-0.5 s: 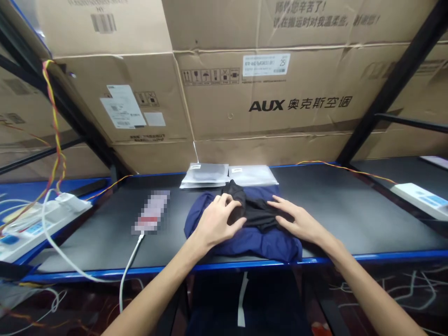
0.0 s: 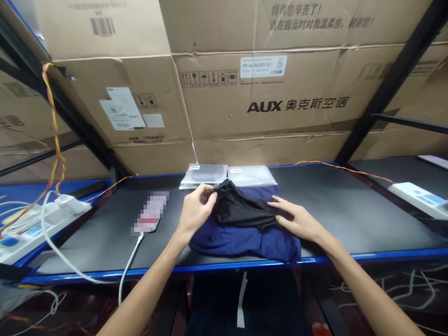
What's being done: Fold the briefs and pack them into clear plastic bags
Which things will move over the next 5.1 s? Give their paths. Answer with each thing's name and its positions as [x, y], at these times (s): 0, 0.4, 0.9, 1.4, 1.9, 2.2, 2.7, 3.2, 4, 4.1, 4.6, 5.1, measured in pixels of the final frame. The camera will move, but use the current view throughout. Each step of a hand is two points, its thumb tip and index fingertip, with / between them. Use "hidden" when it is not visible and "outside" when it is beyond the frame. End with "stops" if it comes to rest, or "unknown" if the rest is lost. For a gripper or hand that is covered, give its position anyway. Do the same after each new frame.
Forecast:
black briefs: [244, 207] [235, 208] [239, 210] [239, 219] [242, 220] [243, 219] [245, 219] [246, 219] [242, 219] [240, 218] [236, 217] [243, 230]
clear plastic bag: [206, 174] [206, 174] [206, 174] [206, 174] [206, 174] [206, 174] [206, 174] [206, 174] [206, 174] [206, 174] [210, 170] [240, 200]
left hand: [216, 195]/[216, 193] [195, 204]/[195, 195] [213, 206]/[218, 203] [209, 241]/[210, 241] [224, 193]/[230, 186] [228, 187]/[231, 186] [234, 187]/[234, 181] [234, 222]/[238, 206] [226, 207]/[231, 201] [217, 195]/[223, 189] [205, 180]/[212, 168] [230, 215]/[243, 202]
right hand: [279, 217]/[268, 203] [279, 217]/[267, 204] [278, 218]/[274, 213] [291, 240]/[284, 241] [281, 204]/[275, 194] [280, 193]/[279, 194] [277, 191]/[274, 190] [260, 218]/[254, 202] [260, 227]/[253, 208] [259, 226]/[253, 208] [260, 226]/[253, 208] [263, 216]/[256, 210]

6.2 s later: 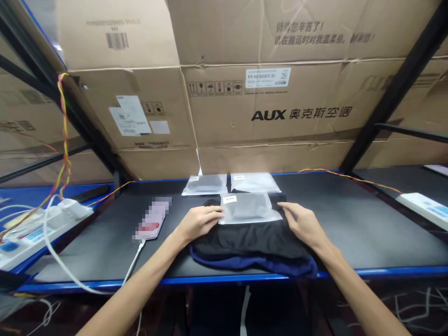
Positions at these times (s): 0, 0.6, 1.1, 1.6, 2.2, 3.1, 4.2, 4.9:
black briefs: [248, 206] [249, 204] [249, 203] [244, 206] [247, 205] [250, 208] [253, 229] [255, 224]
clear plastic bag: [248, 208] [249, 207] [249, 206] [243, 207] [245, 206] [249, 204] [246, 198] [250, 181]
left hand: [217, 218]/[224, 218] [219, 221]/[222, 223] [218, 220]/[222, 224] [211, 212]/[215, 216] [234, 226]/[246, 220] [243, 219]/[247, 206] [228, 235]/[246, 233] [229, 227]/[245, 223]
right hand: [284, 211]/[275, 206] [230, 226]/[229, 229] [234, 227]/[234, 228] [276, 221]/[274, 223] [276, 221]/[273, 223] [274, 227]/[268, 230] [272, 209]/[260, 205] [271, 190]/[264, 184]

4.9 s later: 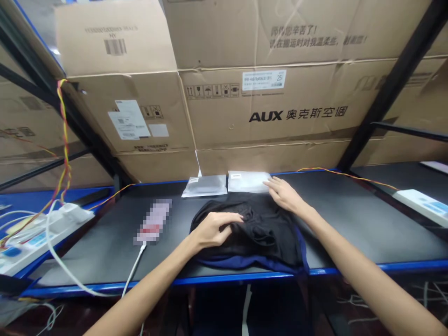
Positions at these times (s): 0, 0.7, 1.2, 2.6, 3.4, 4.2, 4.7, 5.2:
black briefs: [255, 224] [259, 224] [261, 224] [257, 217] [255, 219] [246, 217] [247, 216] [246, 224]
left hand: [229, 228]/[245, 224] [246, 234]/[260, 211] [242, 225]/[257, 215] [237, 215]/[239, 200] [237, 215]/[236, 215] [211, 216]/[214, 206] [205, 224]/[209, 224] [212, 239]/[214, 242]
right hand: [270, 190]/[263, 184] [284, 225]/[276, 211] [285, 228]/[276, 212] [286, 227]/[280, 208] [286, 227]/[280, 209] [287, 224]/[280, 211] [300, 233]/[295, 233] [297, 243]/[291, 242]

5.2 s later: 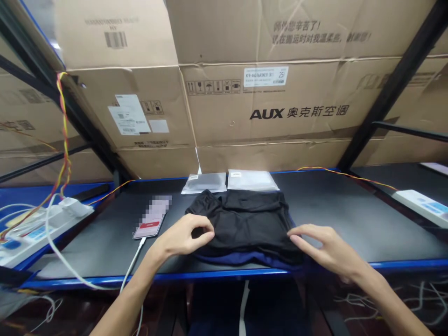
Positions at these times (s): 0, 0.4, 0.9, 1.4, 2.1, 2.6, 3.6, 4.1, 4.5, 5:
black briefs: [245, 220] [248, 220] [251, 217] [251, 218] [249, 220] [247, 220] [243, 220] [248, 234] stops
black briefs: [206, 182] [206, 182] [206, 182] [206, 182] [206, 182] [206, 182] [217, 178] [252, 199] [248, 200] [249, 201]
clear plastic bag: [205, 183] [205, 183] [205, 183] [205, 183] [205, 183] [205, 183] [215, 179] [250, 200] stops
left hand: [211, 235]/[213, 238] [224, 208]/[230, 201] [231, 187]/[233, 183] [233, 195]/[235, 187] unknown
right hand: [295, 240]/[289, 239] [281, 208]/[276, 201] [280, 194]/[284, 197] [276, 201]/[275, 195] [259, 236]/[254, 211] unknown

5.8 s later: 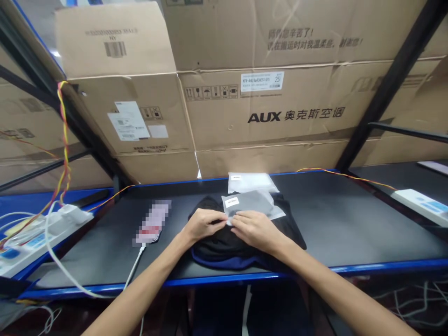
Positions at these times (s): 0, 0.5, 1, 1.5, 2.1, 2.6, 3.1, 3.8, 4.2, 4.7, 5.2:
black briefs: [251, 203] [251, 203] [244, 205] [240, 205] [245, 214] [246, 213] [249, 227] [252, 225] [250, 222] [253, 203] [266, 220]
clear plastic bag: [251, 204] [251, 205] [243, 207] [238, 207] [245, 205] [245, 207] [246, 205] [241, 198] [247, 182] stops
left hand: [225, 220]/[228, 221] [224, 222]/[228, 224] [209, 213]/[217, 218] [205, 209]/[216, 209] [239, 222]/[247, 208] [246, 227]/[253, 210] [240, 231]/[245, 230] [237, 240]/[244, 239] [236, 234]/[246, 231] [244, 208]/[248, 200] [253, 236]/[266, 213]
right hand: [234, 227]/[232, 227] [241, 225]/[237, 229] [264, 221]/[256, 221] [273, 220]/[268, 223] [271, 228]/[263, 228] [270, 233]/[264, 233] [276, 221]/[271, 224] [268, 208]/[255, 206] [270, 190]/[261, 188] [273, 205]/[266, 202] [285, 223]/[276, 213]

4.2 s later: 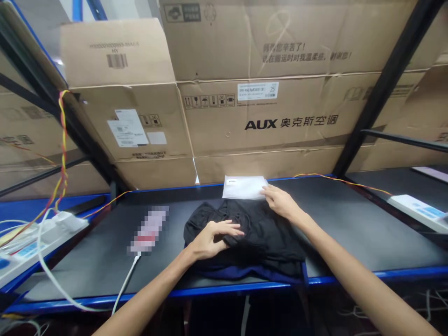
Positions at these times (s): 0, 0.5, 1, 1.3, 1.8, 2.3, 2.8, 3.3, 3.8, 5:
black briefs: [248, 229] [250, 209] [263, 227] [263, 229] [267, 214] [267, 216] [256, 220] [255, 220] [247, 221] [242, 223]
left hand: [234, 241]/[243, 238] [241, 214]/[245, 207] [250, 244]/[263, 220] [238, 237]/[258, 226] [257, 221]/[261, 211] [272, 226]/[267, 219] [234, 219]/[240, 212] [247, 229]/[244, 219] [221, 212]/[218, 211] [209, 219]/[213, 216]
right hand: [268, 196]/[259, 194] [271, 212]/[264, 208] [283, 229]/[273, 219] [284, 237]/[275, 223] [286, 234]/[276, 221] [284, 226]/[277, 212] [281, 233]/[275, 216] [280, 234]/[274, 217] [281, 234]/[275, 217] [276, 232]/[278, 227]

